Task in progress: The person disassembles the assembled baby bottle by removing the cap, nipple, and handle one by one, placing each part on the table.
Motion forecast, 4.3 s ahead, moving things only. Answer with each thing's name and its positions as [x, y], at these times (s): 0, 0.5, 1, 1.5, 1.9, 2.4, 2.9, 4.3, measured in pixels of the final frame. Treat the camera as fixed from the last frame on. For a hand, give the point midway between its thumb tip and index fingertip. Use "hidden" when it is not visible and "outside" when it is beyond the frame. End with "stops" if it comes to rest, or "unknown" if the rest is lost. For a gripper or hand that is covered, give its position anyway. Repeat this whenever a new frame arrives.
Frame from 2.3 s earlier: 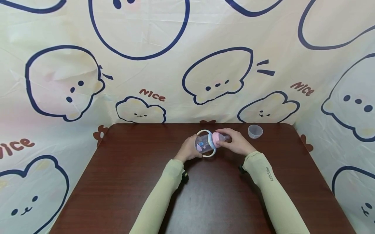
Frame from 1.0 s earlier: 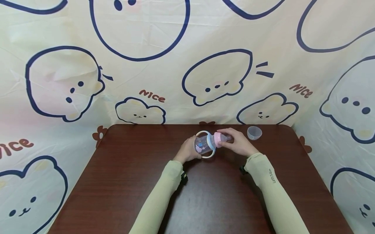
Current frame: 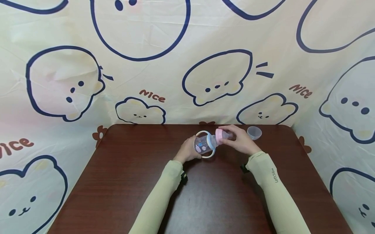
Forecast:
pink nipple ring with straw: [221, 136] [222, 135] [223, 135] [225, 134] [227, 133] [229, 132] [232, 131] [243, 127]
right hand: [216, 135] [217, 134] [218, 134] [221, 132] [222, 132] [224, 130] [227, 129] [238, 125]

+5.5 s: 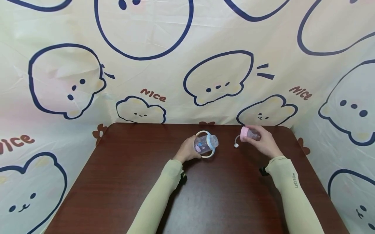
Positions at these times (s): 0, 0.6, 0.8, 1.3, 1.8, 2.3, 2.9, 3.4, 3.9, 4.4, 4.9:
pink nipple ring with straw: [246, 135] [254, 139] [255, 140] [258, 143] [259, 145] [259, 146] [260, 147] stops
right hand: [242, 132] [250, 137] [251, 138] [253, 140] [254, 142] [254, 144] [255, 145] stops

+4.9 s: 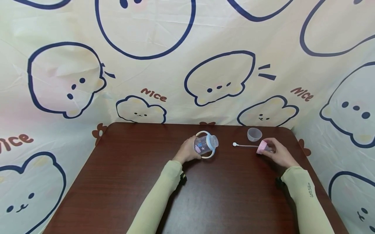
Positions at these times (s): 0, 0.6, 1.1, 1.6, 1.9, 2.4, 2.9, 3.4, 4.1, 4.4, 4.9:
right hand: [258, 146] [260, 145] [261, 146] [261, 146] [261, 146] [261, 146] [260, 145] [249, 139] [219, 136] [209, 137] [202, 139]

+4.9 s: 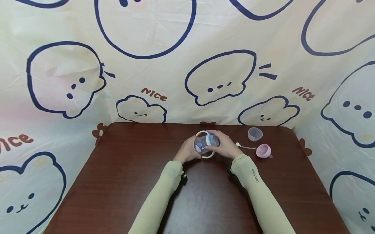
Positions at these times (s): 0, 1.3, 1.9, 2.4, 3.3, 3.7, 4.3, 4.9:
blue and white bottle handle: [209, 141] [214, 139] [222, 134] [229, 131] [232, 127] [230, 127] [228, 130] [229, 131]
right hand: [202, 139] [207, 136] [215, 133] [222, 128] [226, 124] [224, 124] [223, 127] [223, 128]

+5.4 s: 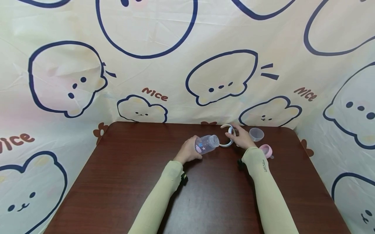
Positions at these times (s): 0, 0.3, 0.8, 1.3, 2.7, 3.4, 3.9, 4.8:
right hand: [225, 128] [225, 128] [226, 130] [226, 130] [227, 125] [211, 134] [206, 140] [207, 136]

